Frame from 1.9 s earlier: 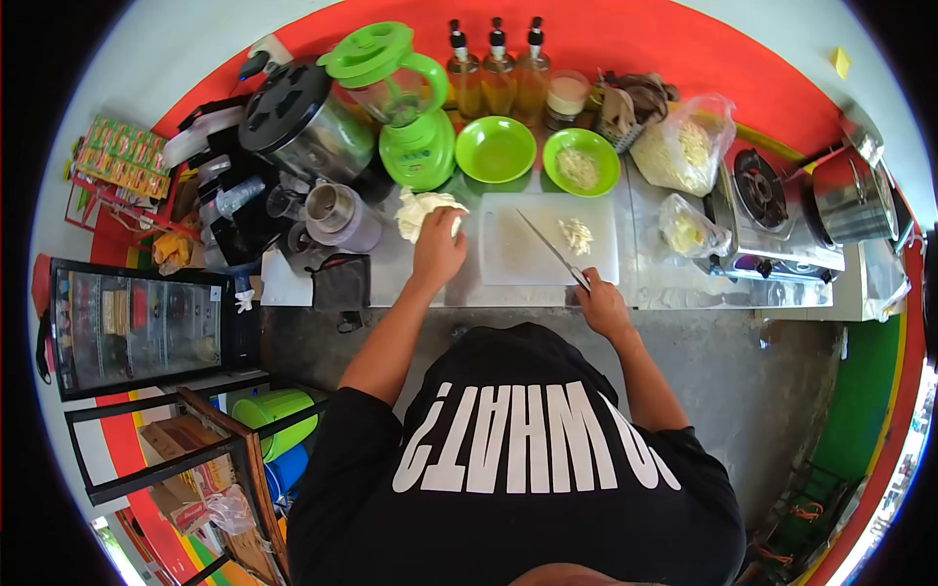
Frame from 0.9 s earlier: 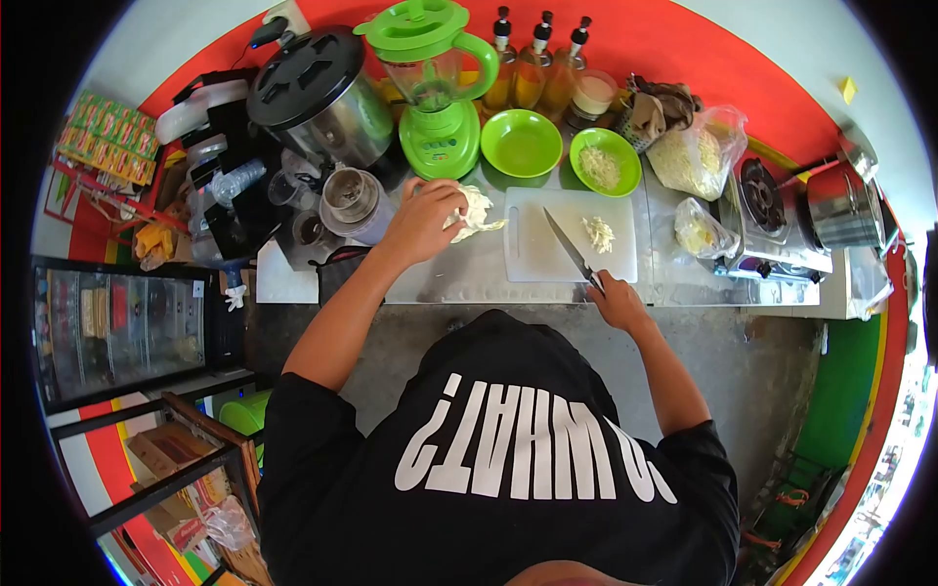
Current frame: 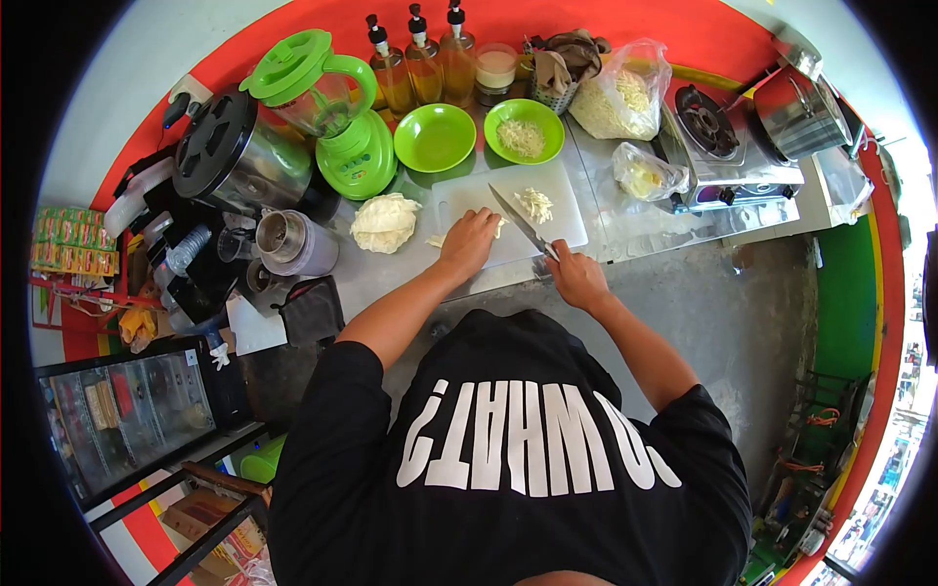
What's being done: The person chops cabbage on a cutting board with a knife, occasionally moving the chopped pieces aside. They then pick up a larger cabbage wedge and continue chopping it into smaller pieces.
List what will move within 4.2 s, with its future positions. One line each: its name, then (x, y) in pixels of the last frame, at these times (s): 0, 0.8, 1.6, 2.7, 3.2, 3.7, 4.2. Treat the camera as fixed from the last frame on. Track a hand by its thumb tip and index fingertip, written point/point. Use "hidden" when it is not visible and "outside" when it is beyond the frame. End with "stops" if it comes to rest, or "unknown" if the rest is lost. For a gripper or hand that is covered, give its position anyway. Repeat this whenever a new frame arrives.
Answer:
kitchen knife: (523, 224) (517, 231) (504, 220) (499, 211) stops
right hand: (548, 261)/(558, 252) (543, 261)/(546, 253) (530, 257)/(533, 250) (526, 253)/(529, 244) (521, 260)/(527, 248) stops

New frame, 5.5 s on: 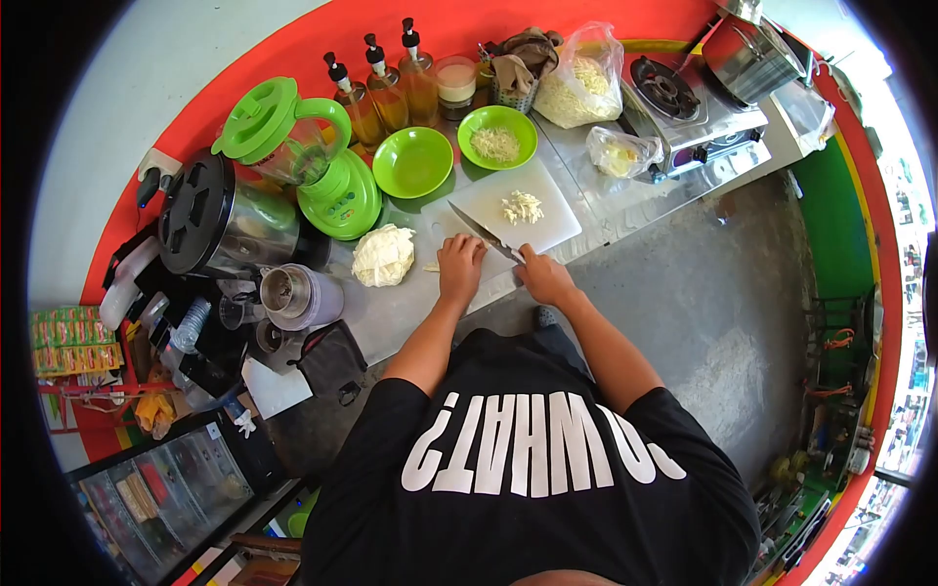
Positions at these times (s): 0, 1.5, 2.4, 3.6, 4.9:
kitchen knife: (488, 236) (517, 243) (503, 235) (485, 228) (483, 228)
right hand: (519, 270)/(526, 258) (557, 261)/(560, 251) (536, 270)/(544, 257) (522, 268)/(522, 254) (518, 271)/(519, 252)

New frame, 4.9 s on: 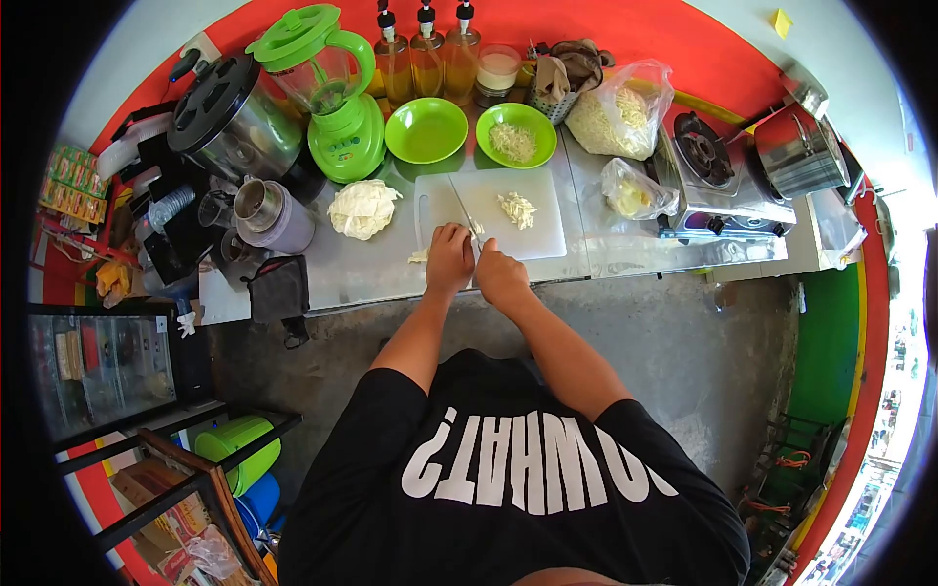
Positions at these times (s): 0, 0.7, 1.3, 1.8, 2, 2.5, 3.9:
kitchen knife: (467, 215) (466, 219) (465, 219) (461, 219) (461, 216) (485, 218) (490, 236)
small cabbage leaf piece: (418, 256) (418, 256) (418, 256) (418, 256) (418, 256) (418, 256) (425, 234)
left hand: (467, 239)/(469, 237) (463, 241)/(464, 237) (463, 241)/(463, 238) (462, 241)/(464, 237) (462, 242)/(464, 237) (465, 241)/(468, 237) (443, 234)/(443, 222)
right hand: (487, 270)/(495, 252) (485, 272)/(491, 254) (485, 276)/(492, 261) (482, 274)/(489, 259) (482, 271)/(488, 255) (501, 268)/(507, 260) (506, 268)/(510, 278)

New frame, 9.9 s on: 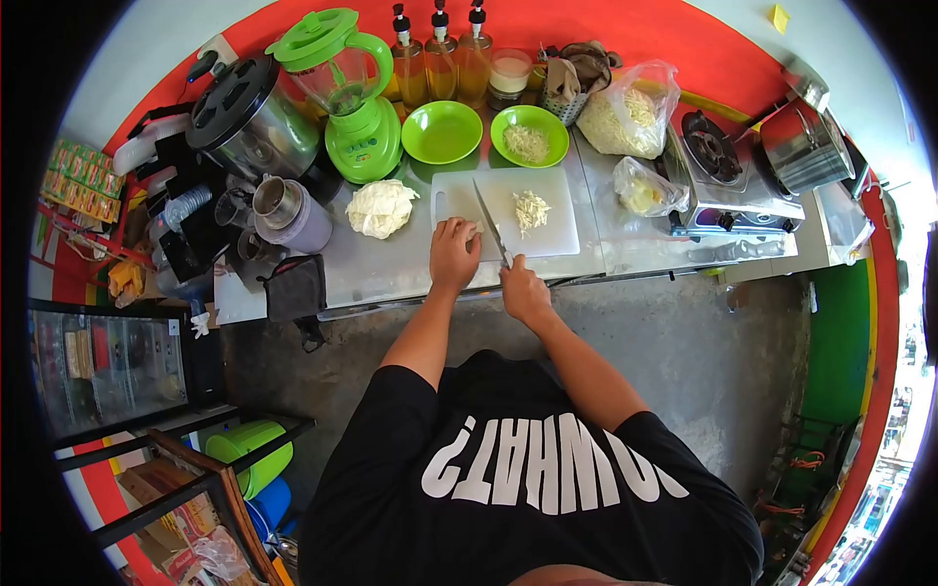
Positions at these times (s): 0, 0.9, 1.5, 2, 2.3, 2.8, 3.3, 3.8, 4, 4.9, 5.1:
kitchen knife: (491, 224) (508, 231) (501, 221) (500, 217) (498, 218) (496, 216) (496, 216) (495, 222) (492, 215) (494, 219) (513, 216)
left hand: (477, 234)/(475, 228) (482, 252)/(495, 243) (484, 246)/(492, 237) stops
right hand: (503, 272)/(519, 270) (521, 284)/(535, 275) (518, 282)/(528, 264) (506, 281)/(523, 260) (506, 286)/(524, 263) (514, 275)/(522, 260) (513, 275)/(521, 261) (511, 280)/(520, 265) (511, 274)/(517, 261) (515, 274)/(524, 256) (523, 274)/(536, 255)

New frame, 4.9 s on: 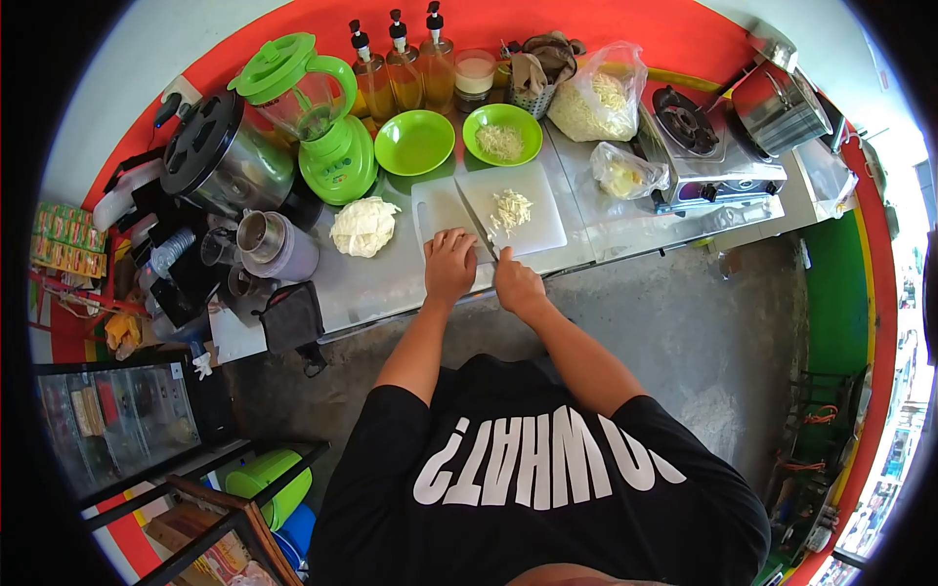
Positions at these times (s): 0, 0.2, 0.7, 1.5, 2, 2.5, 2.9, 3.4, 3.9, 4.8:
kitchen knife: (478, 223) (496, 217) (482, 233) (483, 241) (483, 244) (482, 240) (480, 234) (477, 233) (475, 246) (472, 230)
right hand: (505, 274)/(512, 255) (514, 273)/(524, 252) (491, 291)/(498, 282) (480, 286)/(488, 282) (481, 287)/(490, 282) (479, 287)/(489, 280) (477, 289)/(489, 279) (475, 302)/(489, 283) (506, 307)/(511, 289) (504, 269)/(514, 258)

